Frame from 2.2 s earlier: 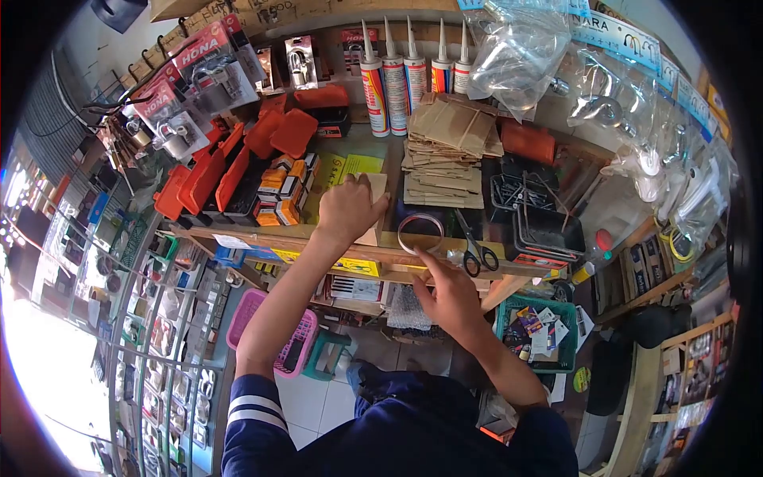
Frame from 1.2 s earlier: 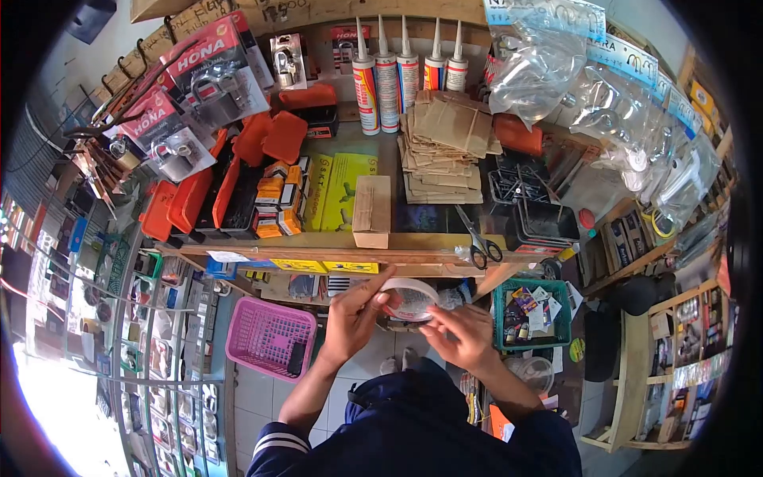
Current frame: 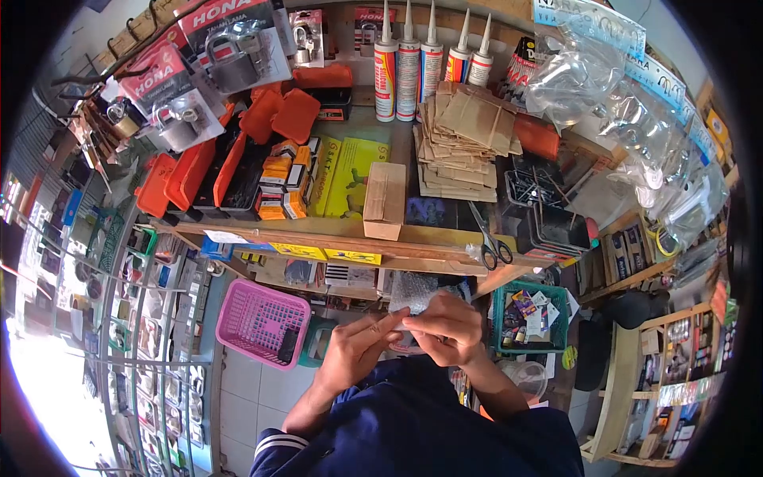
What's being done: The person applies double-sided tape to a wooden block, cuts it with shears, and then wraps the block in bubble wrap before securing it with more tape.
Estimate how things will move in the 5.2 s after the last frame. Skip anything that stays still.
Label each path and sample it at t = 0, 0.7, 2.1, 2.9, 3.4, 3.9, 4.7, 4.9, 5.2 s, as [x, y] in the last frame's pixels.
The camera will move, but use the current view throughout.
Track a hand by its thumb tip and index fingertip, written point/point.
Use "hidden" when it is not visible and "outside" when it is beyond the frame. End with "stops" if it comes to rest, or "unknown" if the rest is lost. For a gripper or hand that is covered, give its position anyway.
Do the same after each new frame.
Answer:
roll of clear tape: [405, 333] [404, 358] [405, 384] [402, 375] [412, 373] stops
left hand: [394, 336]/[403, 308] [375, 357]/[373, 340] [403, 381]/[384, 361] [395, 377]/[374, 361] [395, 371]/[378, 359] [397, 375]/[379, 361] [390, 370]/[397, 358] [382, 368]/[386, 355] [379, 368]/[380, 354]
right hand: [414, 327]/[407, 318] [417, 342]/[428, 336] [418, 378]/[418, 379] [417, 367]/[416, 372] [422, 362]/[426, 366] [426, 365]/[437, 371] [418, 367]/[429, 377] [415, 368]/[428, 374] [410, 365]/[426, 369]

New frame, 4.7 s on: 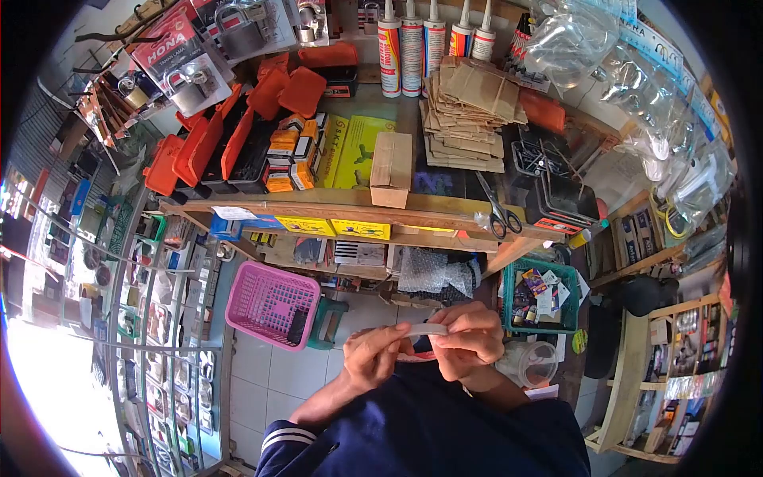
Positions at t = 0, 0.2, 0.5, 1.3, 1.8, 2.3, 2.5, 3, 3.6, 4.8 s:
roll of clear tape: [421, 341] [419, 339] [420, 337] [420, 337] [422, 338] [420, 337] [421, 336] [415, 333] [420, 335] [405, 319]
left hand: [397, 336]/[404, 321] [390, 334]/[394, 318] [386, 335]/[387, 317] [386, 342]/[385, 317] [390, 342]/[390, 318] [387, 345]/[385, 321] [387, 346]/[386, 321] [384, 341]/[382, 318] [387, 347]/[383, 321] [381, 298]/[377, 292]
right hand: [426, 331]/[438, 340] [423, 332]/[437, 338] [418, 330]/[435, 333] [415, 330]/[430, 339] [422, 329]/[437, 339] [418, 330]/[432, 337] [421, 327]/[435, 337] [414, 322]/[427, 328] [419, 327]/[431, 335] [429, 317]/[430, 306]

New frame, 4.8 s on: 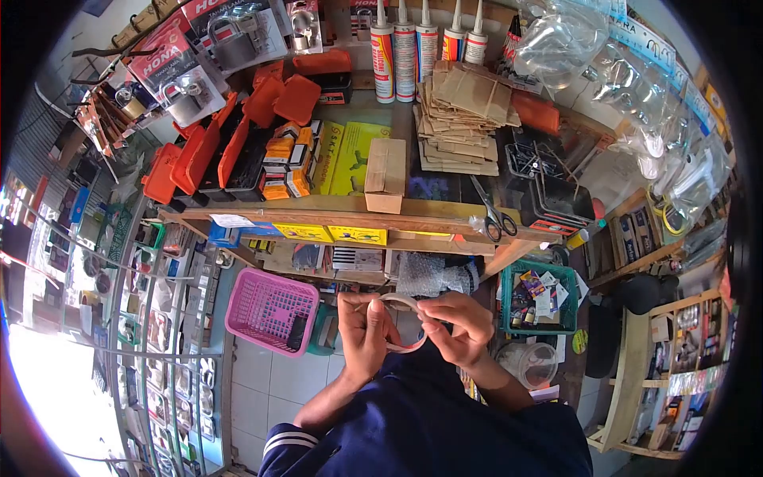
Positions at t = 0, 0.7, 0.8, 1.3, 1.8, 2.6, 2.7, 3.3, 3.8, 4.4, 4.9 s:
roll of clear tape: [401, 323] [404, 325] [404, 324] [398, 328] [405, 332] [414, 372] [413, 371] [417, 373] [416, 378] stops
left hand: [377, 303]/[372, 298] [376, 303]/[376, 302] [374, 303]/[375, 302] [375, 309]/[380, 312] [386, 313]/[392, 314] [422, 361]/[410, 341] [423, 363]/[410, 345] [428, 365]/[422, 350] [425, 363]/[420, 355] [413, 368]/[406, 360] [417, 365]/[408, 359]
right hand: [424, 321]/[424, 310] [427, 304]/[450, 308] [420, 303]/[450, 307] [418, 304]/[436, 304] [420, 316]/[421, 295] [417, 346]/[423, 337] [417, 348]/[425, 337] [423, 351]/[427, 335] [427, 347]/[429, 332] [503, 229]/[511, 218] [495, 229]/[502, 209]

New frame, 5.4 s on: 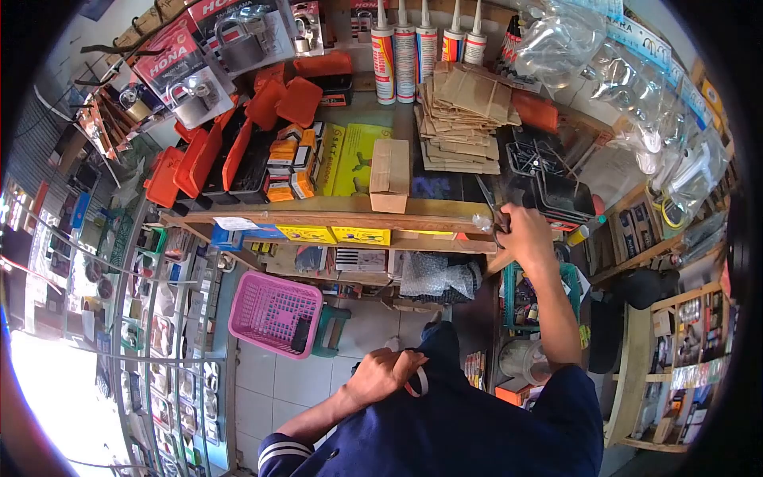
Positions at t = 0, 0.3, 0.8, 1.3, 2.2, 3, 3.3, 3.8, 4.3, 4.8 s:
roll of clear tape: [416, 379] [412, 375] [410, 365] [408, 365] [411, 371] [408, 365] [410, 359] [449, 257] [459, 200] [455, 196]
black-handled scissors: [496, 211] [515, 227] [483, 304] [452, 354] [440, 357] [465, 331] [503, 240] [489, 208] [493, 207] [496, 200]
left hand: [419, 363]/[414, 357] [418, 357]/[409, 350] [381, 331]/[412, 337] [354, 295]/[410, 340] [360, 302]/[417, 348] [387, 345]/[398, 310] [419, 380]/[394, 310] [458, 285]/[454, 207] [473, 222]/[474, 164] [418, 260]/[437, 214]
right hand: [502, 232]/[505, 212] [521, 256]/[522, 228] [488, 326]/[478, 294] [476, 372]/[452, 345] [475, 360]/[442, 350] [495, 348]/[472, 311] [513, 256]/[510, 241] [506, 224]/[503, 217] [506, 216]/[503, 213] [475, 230]/[475, 206]

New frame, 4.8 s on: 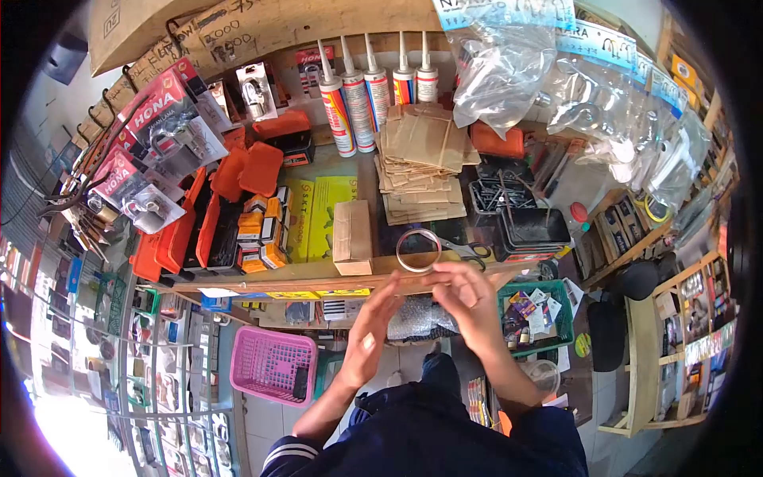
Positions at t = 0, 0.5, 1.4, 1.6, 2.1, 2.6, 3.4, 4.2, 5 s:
left hand: [373, 337]/[395, 282] [345, 343]/[356, 294] [343, 272]/[351, 241] [345, 271]/[354, 244] [355, 284]/[360, 256] [356, 285]/[357, 253] [355, 284]/[362, 263] stops
right hand: [434, 292]/[434, 267] [370, 305]/[372, 282] [387, 290]/[387, 261] [393, 290]/[385, 261] [403, 307]/[388, 271] [415, 293]/[387, 265] [421, 284]/[389, 262] [384, 284]/[367, 287] [367, 276]/[364, 279]

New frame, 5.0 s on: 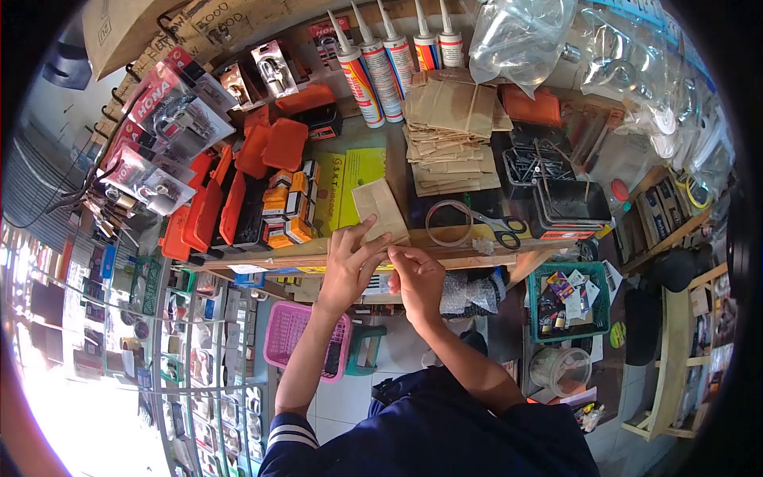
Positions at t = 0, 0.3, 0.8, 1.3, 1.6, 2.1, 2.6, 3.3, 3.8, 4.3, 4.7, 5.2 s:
sheet of bubble wrap: [466, 293] [466, 293] [466, 293] [466, 293] [466, 293] [466, 293] [466, 293] [466, 293] [488, 298] [471, 297] [462, 303] [460, 307]
left hand: [384, 256]/[388, 235] [382, 254]/[388, 236] [383, 256]/[387, 235] [390, 242]/[383, 234] [387, 242]/[385, 233] [355, 267]/[342, 232] [334, 310]/[331, 287] [411, 338]/[409, 329] [453, 291]/[463, 277] [464, 284]/[459, 273] [467, 279]/[459, 262] [467, 272]/[461, 258]
right hand: [392, 250]/[390, 254] [393, 248]/[388, 252] [393, 245]/[397, 261] [392, 256]/[400, 268] [393, 278]/[401, 284] [384, 262]/[392, 230] [399, 241]/[390, 234] [466, 309]/[468, 301] [456, 289]/[462, 288] [459, 303]/[461, 302] [458, 314]/[464, 307] [466, 321]/[472, 313]

